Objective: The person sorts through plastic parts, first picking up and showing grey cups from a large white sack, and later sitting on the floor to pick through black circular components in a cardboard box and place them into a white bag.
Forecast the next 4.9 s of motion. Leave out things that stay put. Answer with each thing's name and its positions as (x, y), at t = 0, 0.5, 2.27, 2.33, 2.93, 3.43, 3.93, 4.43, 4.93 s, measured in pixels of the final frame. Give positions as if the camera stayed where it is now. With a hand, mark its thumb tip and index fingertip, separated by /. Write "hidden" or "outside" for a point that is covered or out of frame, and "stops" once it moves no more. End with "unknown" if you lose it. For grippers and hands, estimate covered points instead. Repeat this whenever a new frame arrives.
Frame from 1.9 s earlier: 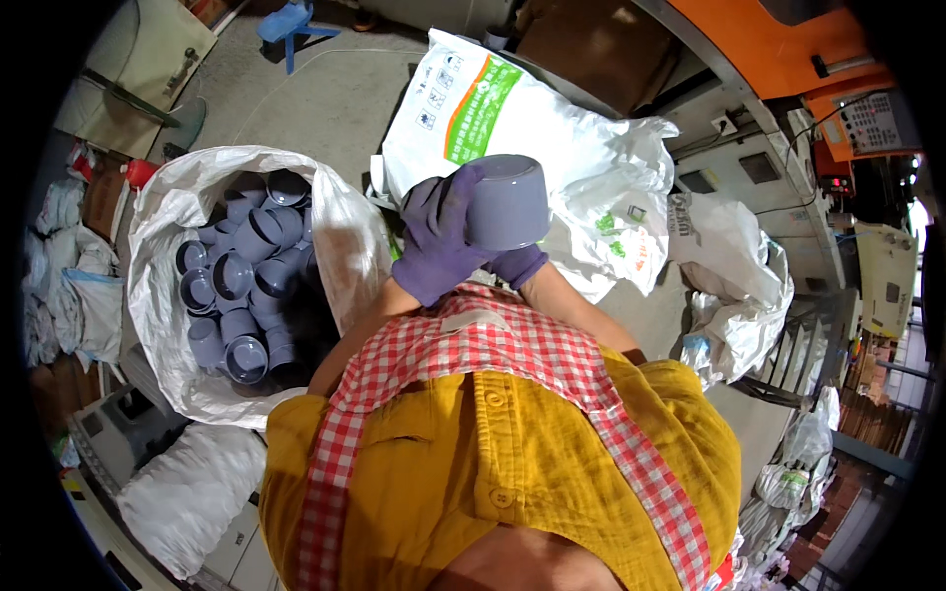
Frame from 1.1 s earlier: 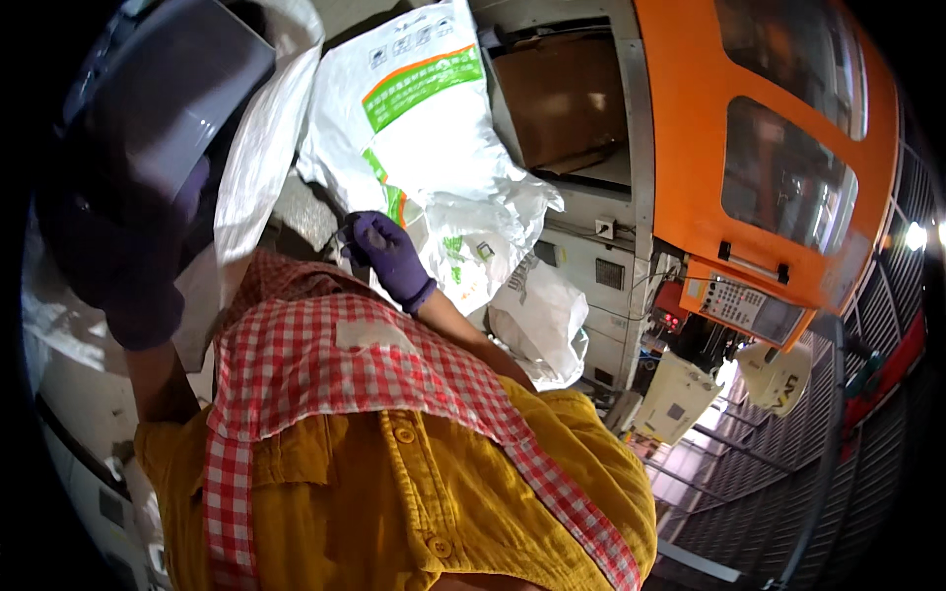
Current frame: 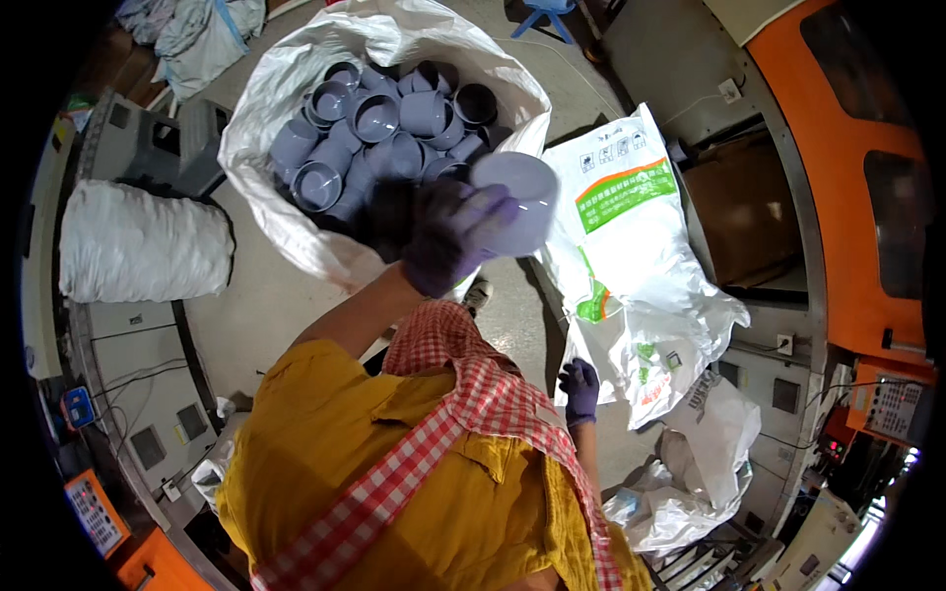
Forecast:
grey plastic cup: (511, 204) (561, 334) hidden hidden hidden hidden hidden hidden hidden
left hand: (498, 246)/(506, 207) (530, 353)/(546, 316) (507, 436)/(530, 440) (515, 456)/(536, 463) (507, 552)/(515, 556) (515, 584)/(515, 584) (498, 576)/(494, 574) outside outside
right hand: (574, 366)/(572, 360) (500, 443)/(497, 443) (483, 457)/(481, 451) (479, 470)/(476, 464) (417, 512)/(415, 507) (430, 531)/(429, 526) (441, 549)/(433, 541) (409, 576)/(405, 564) (384, 580)/(385, 568)

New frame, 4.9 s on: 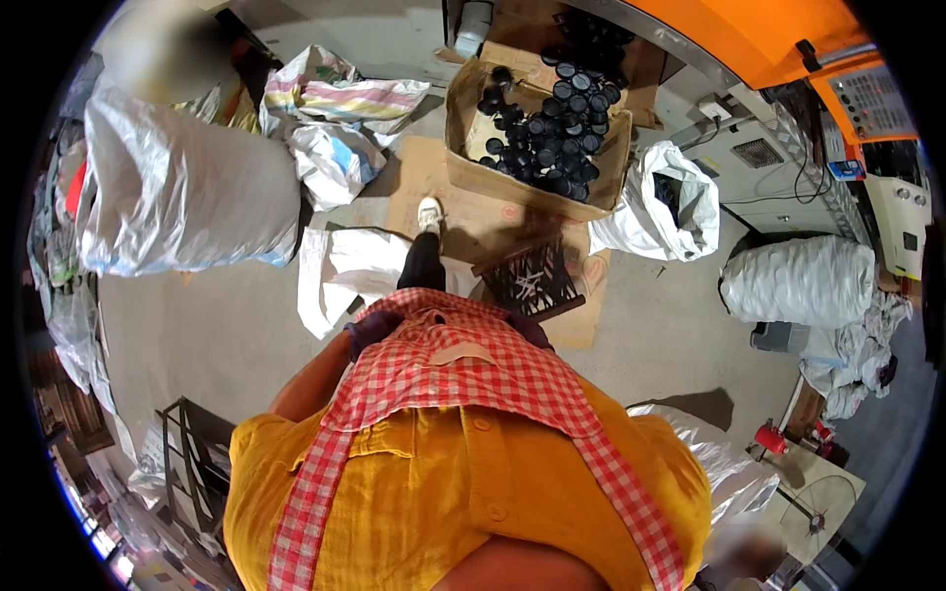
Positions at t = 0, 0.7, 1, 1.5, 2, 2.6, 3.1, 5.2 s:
white woven sack: (352, 272) (352, 272) (352, 272) (352, 272) (352, 272) (366, 265) (360, 299) (423, 134)
left hand: (395, 332)/(401, 329) (398, 267)/(400, 272) (419, 257)/(424, 263) (346, 303)/(331, 316) (312, 297)/(282, 300) (324, 309)/(298, 330) (292, 349)/(279, 356) (490, 151)/(464, 134)
right hand: (497, 320)/(501, 318) (481, 233)/(489, 237) (497, 205)/(505, 208) (590, 222)/(589, 218) (589, 225)/(600, 226) (573, 215)/(586, 224) (565, 209)/(576, 219) (612, 75)/(640, 75)

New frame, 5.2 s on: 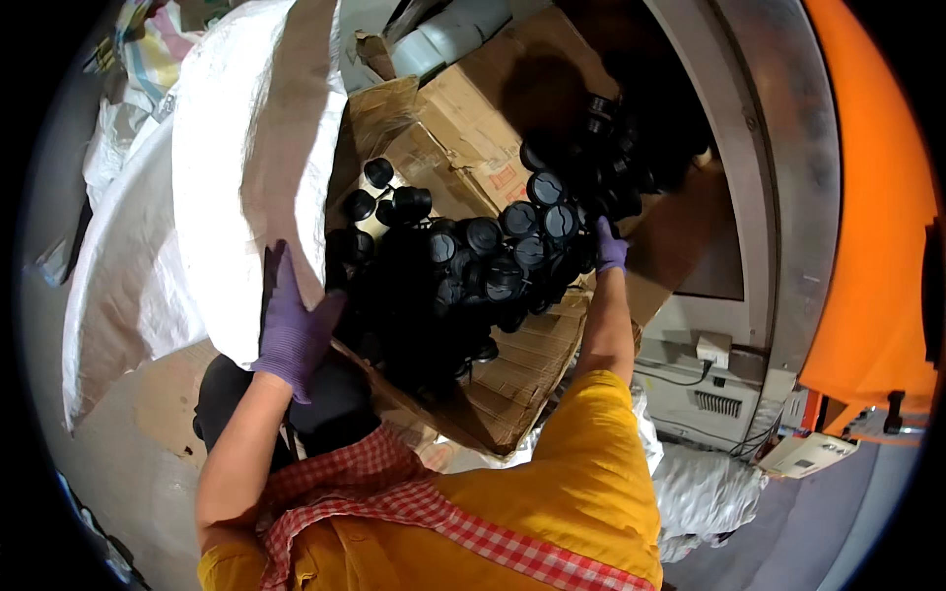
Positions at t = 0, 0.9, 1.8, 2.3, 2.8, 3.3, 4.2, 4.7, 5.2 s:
white woven sack: (222, 199) (259, 202) (223, 207) (199, 223) (177, 205) (167, 207) (151, 219) (145, 239) (161, 307)
left hand: (335, 299)/(298, 239) (292, 241)/(246, 233) (267, 255)/(247, 235) (238, 274)/(159, 248) (179, 304)/(113, 294) (155, 320)/(91, 307) (156, 381)/(139, 366) (158, 381)/(116, 355) (222, 449)/(153, 474)
right hand: (599, 221)/(630, 236) (639, 175)/(668, 177) (443, 332)/(451, 310) (423, 307)/(433, 290) (268, 272)/(256, 266) (270, 259)/(262, 231) (177, 273)/(174, 232) (234, 233)/(243, 196) (463, 288)/(485, 276)

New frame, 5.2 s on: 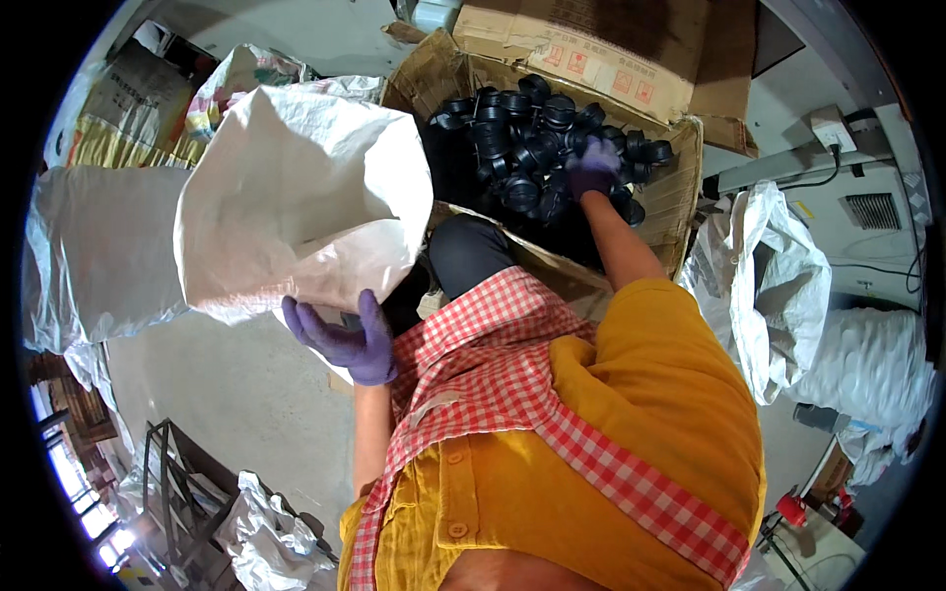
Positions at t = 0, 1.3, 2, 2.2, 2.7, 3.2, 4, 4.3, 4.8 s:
white woven sack: (303, 207) (299, 253) stops
pair of black plastic caps: hidden (437, 230) (474, 282) (501, 282) (539, 329) (496, 242) (291, 264) stops
pair of black plastic caps: hidden hidden hidden hidden hidden hidden (628, 116) (518, 138) (485, 281)
small trimming knife: hidden (480, 274) (530, 300) (547, 309) (590, 332) hidden hidden hidden hidden
left hand: (356, 294)/(291, 306) (437, 239)/(399, 215) (460, 293)/(460, 271) (464, 307)/(466, 284) (440, 363)/(448, 342) (460, 253)/(468, 211) (437, 248)/(408, 207) (464, 207)/(426, 174) (463, 281)/(465, 234)
right hand: (573, 157)/(588, 141) (469, 304)/(460, 209) (493, 275)/(484, 262) (508, 303)/(494, 295) (559, 339)/(558, 350) (487, 174)/(477, 179) (611, 114)/(619, 112) (575, 140)/(563, 132) (512, 277)/(480, 247)

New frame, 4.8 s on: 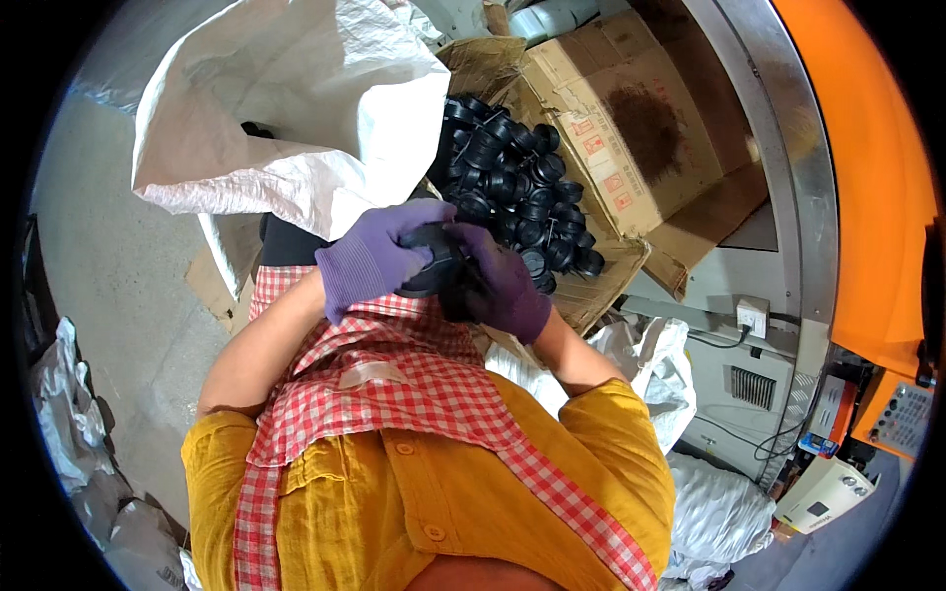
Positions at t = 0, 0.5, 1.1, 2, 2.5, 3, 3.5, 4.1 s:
pair of black plastic caps: (436, 266) (437, 273) (466, 335) (401, 170) hidden hidden hidden hidden
pair of black plastic caps: hidden hidden hidden hidden hidden (477, 192) (432, 237) (476, 358)
small trimming knife: hidden hidden (519, 372) hidden hidden hidden (482, 266) (536, 380)
left hand: (421, 255)/(447, 214) (410, 269)/(428, 237) (403, 347)/(430, 333) (409, 196)/(423, 138) (400, 205)/(399, 159) (445, 182)/(412, 149) (422, 225)/(404, 186) (391, 361)/(425, 349)
right hand: (456, 277)/(450, 234) (429, 286)/(427, 257) (482, 369)/(481, 374) (504, 196)/(502, 189) (466, 229)/(464, 214) (500, 235)/(505, 234) (453, 261)/(458, 232) (505, 355)/(494, 351)

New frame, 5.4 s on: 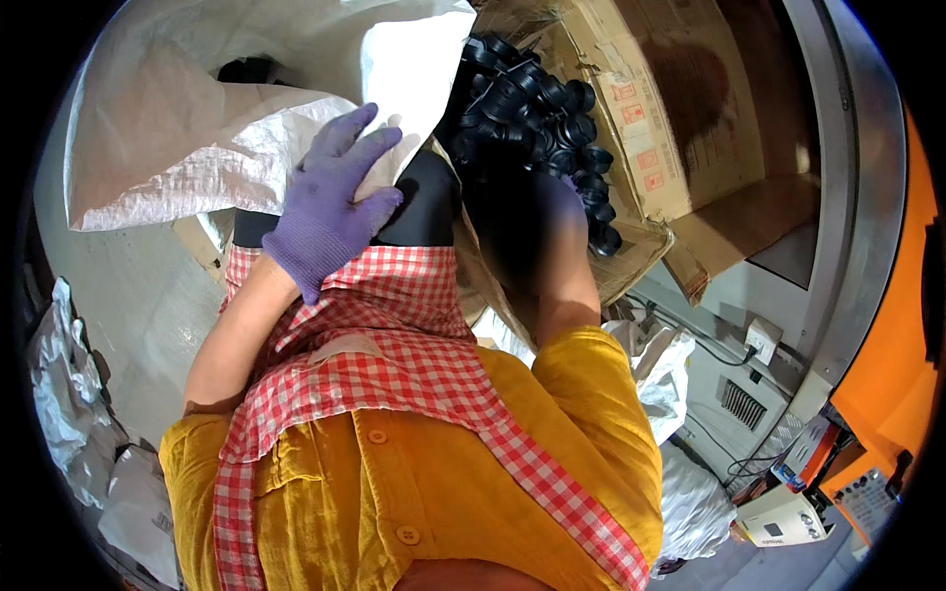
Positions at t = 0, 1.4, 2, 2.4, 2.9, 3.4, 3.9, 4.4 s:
pair of black plastic caps: hidden (449, 358) (452, 232) (333, 78) hidden hidden hidden hidden
pair of black plastic caps: hidden hidden hidden hidden (529, 120) (541, 167) (443, 192) (436, 308)
small trimming knife: hidden (476, 385) hidden hidden hidden hidden (546, 282) hidden
left hand: (389, 194)/(391, 129) (388, 369)/(411, 371) (434, 232)/(461, 175) (345, 126)/(359, 54) (416, 185)/(423, 138) (456, 229)/(459, 189) (431, 235)/(444, 198) (410, 316)/(424, 293)
right hand: (559, 179)/(557, 171) (457, 363)/(438, 352) (482, 180)/(481, 146) (520, 110)/(523, 95) (527, 130)/(529, 129) (564, 215)/(561, 206) (497, 266)/(508, 251) (448, 329)/(438, 305)

